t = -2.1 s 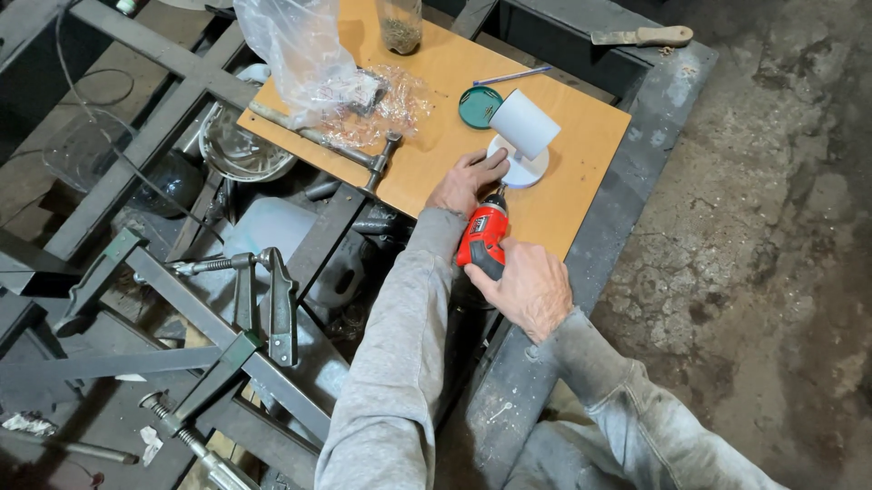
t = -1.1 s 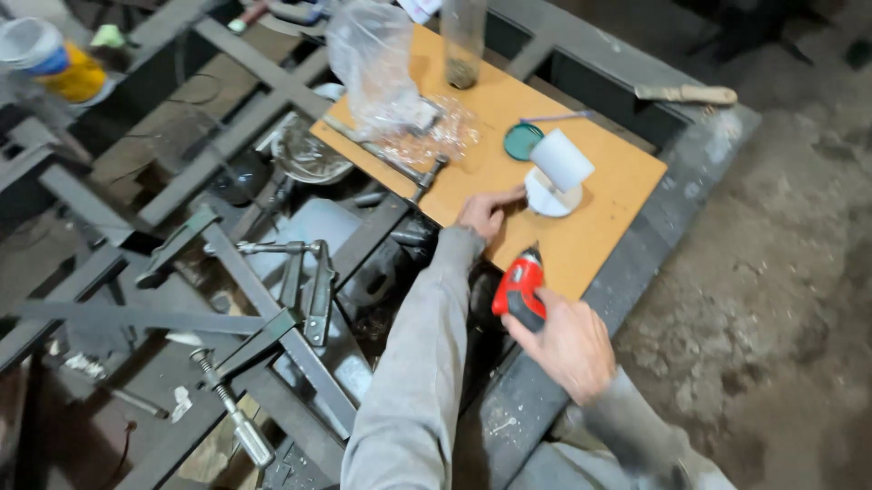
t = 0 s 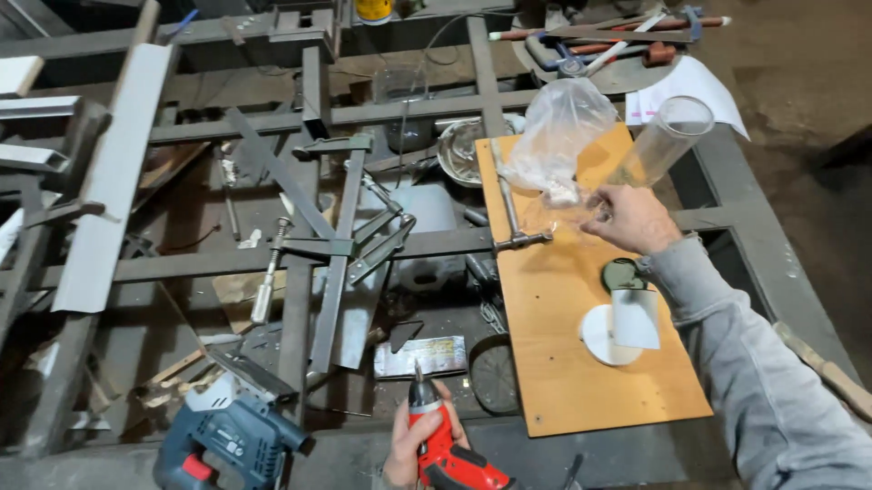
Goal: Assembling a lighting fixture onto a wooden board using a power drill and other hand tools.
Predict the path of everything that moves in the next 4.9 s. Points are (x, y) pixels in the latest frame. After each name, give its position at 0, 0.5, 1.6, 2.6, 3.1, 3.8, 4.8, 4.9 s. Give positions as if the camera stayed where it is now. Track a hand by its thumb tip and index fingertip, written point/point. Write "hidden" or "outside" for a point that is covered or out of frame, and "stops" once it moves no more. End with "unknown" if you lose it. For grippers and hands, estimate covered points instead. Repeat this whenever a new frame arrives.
red cordless drill: (439, 446) (502, 411) (485, 409) (448, 462) (491, 430) (435, 443) (503, 476) (500, 472)
large translucent plastic bag: (559, 132) (559, 132) (517, 331) (528, 352) (558, 346) (521, 350) (539, 390) (541, 389)
clear plastic wrapper with red print: (565, 215) (502, 297) (506, 401) (455, 473) (611, 452) (625, 404) hidden hidden
left hand: (433, 412)/(445, 391) (491, 376)/(512, 344) (489, 370)/(492, 329) (429, 416)/(428, 418) (485, 412)/(477, 378) (412, 415)/(408, 380) (525, 471)/(522, 444) (525, 461)/(520, 437)
right hand: (586, 226)/(599, 202) (520, 325)/(532, 294) (520, 373)/(502, 347) (570, 449)/(572, 423) (643, 474)/(635, 430) (597, 397)/(590, 364) (480, 388)/(472, 364) (480, 391)/(474, 368)

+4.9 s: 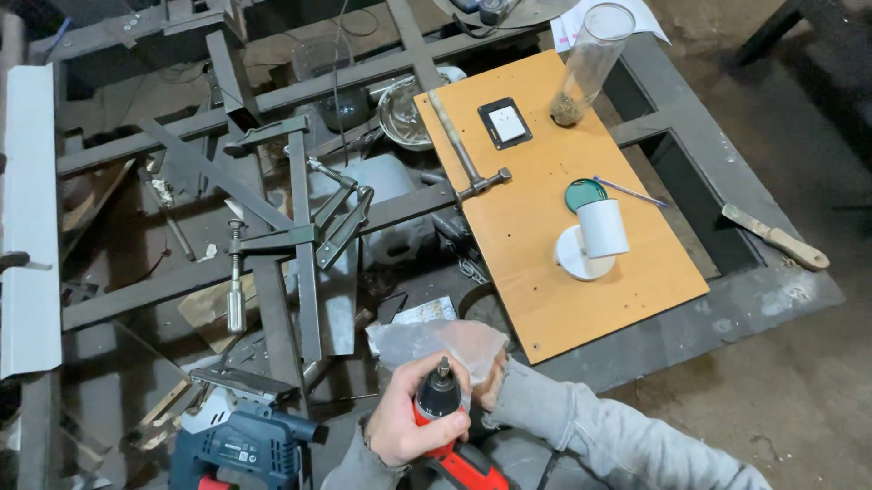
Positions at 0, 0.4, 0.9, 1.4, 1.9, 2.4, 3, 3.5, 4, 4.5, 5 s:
red cordless drill: (447, 438) (462, 433) (467, 390) (398, 373) (393, 397) (446, 402) (482, 414) (461, 394) (370, 316) (350, 279) (350, 279)
large translucent plastic bag: (439, 347) (444, 353) (544, 321) (463, 296) (465, 302) (510, 338) (567, 414) (544, 371) (405, 287) (398, 306) (398, 306)
clear plastic wrapper with red print: hidden hidden hidden (583, 378) (593, 332) (611, 340) (638, 353) (593, 308) (584, 268) (444, 225) (392, 216)
left hand: (466, 420)/(461, 401) (486, 409)/(481, 387) (480, 340)/(476, 315) (411, 306)/(402, 293) (410, 336)/(412, 307) (426, 363)/(434, 324) (440, 372)/(457, 312) (466, 337)/(470, 320) (361, 256)/(348, 260) (383, 257)/(367, 249) (402, 228)/(365, 189)
right hand: (436, 372)/(425, 353) (449, 378)/(441, 358) (503, 331)/(499, 300) (552, 352)/(548, 341) (573, 304)/(564, 300) (495, 353)/(493, 314) (611, 323)/(610, 311) (562, 294)/(562, 283) (557, 246)/(547, 241) (425, 234)/(426, 231) (384, 184)/(365, 206)

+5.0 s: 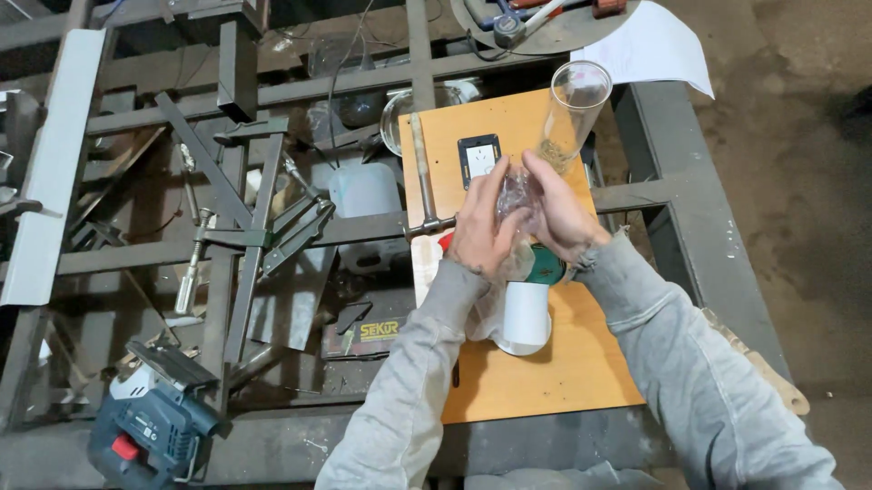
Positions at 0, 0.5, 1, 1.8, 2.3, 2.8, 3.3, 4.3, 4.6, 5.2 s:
clear plastic wrapper with red print: (518, 197) (441, 226) (434, 250) (445, 260) (459, 253) (521, 190) (462, 204) (364, 225) (368, 259) (381, 247)
green jar lid: (545, 265) (536, 268) (567, 233) (650, 19) outside (576, 157) (502, 192) (398, 204) (400, 237) (393, 226)
blue ballpoint pen: (743, 298) (743, 298) (743, 298) (743, 298) (743, 298) (743, 298) (626, 281) (420, 251) (407, 287) (407, 292)
hammer: (422, 177) (422, 177) (422, 177) (422, 177) (422, 177) (422, 177) (422, 177) (422, 177) (422, 177) (432, 134)
left hand: (522, 214)/(506, 161) (433, 229)/(434, 210) (434, 249)/(433, 227) (442, 258)/(446, 242) (457, 255)/(457, 232) (523, 193)/(514, 166) (466, 204)/(466, 181) (391, 230)/(399, 215) (389, 251)/(393, 244) (394, 244)/(389, 236)
right hand: (524, 161)/(494, 175) (550, 291)/(531, 239) (563, 267)/(565, 200) (644, 77)/outside (657, 51)/outside (555, 229)/(561, 121) (577, 213)/(582, 150) (510, 205)/(517, 184) (489, 200)/(477, 159) (444, 166)/(443, 159)

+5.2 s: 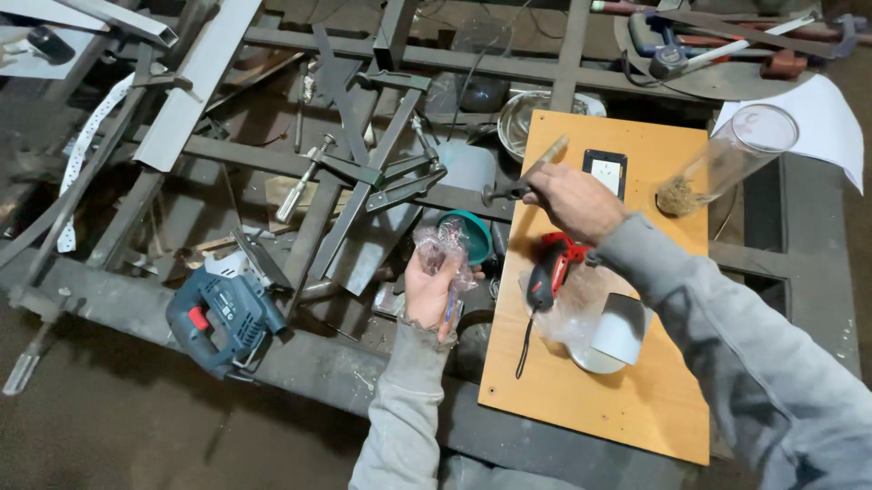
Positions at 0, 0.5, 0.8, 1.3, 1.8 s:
red cordless drill: (552, 259) (552, 259) (552, 259) (552, 259) (554, 227)
large translucent plastic bag: (576, 302) (576, 302) (576, 302) (576, 302) (556, 257)
clear plastic wrapper with red print: (444, 250) (434, 237) (428, 234) (355, 249) (353, 294)
green jar lid: (465, 237) (463, 252) (460, 250) (414, 253) (411, 303)
blue ballpoint pen: (451, 299) (487, 280) (473, 293) (428, 289) (394, 340)
hammer: (534, 171) (471, 290) (492, 277) (449, 217) (386, 253)
left hand: (457, 253)/(455, 244) (459, 249)/(483, 236) (449, 247)/(473, 221) (398, 248)/(407, 203) (370, 289)/(400, 259)
right hand: (530, 200)/(531, 193) (562, 363)/(526, 330) (564, 370)/(528, 335) (582, 246)/(558, 200) (584, 240)/(558, 215)

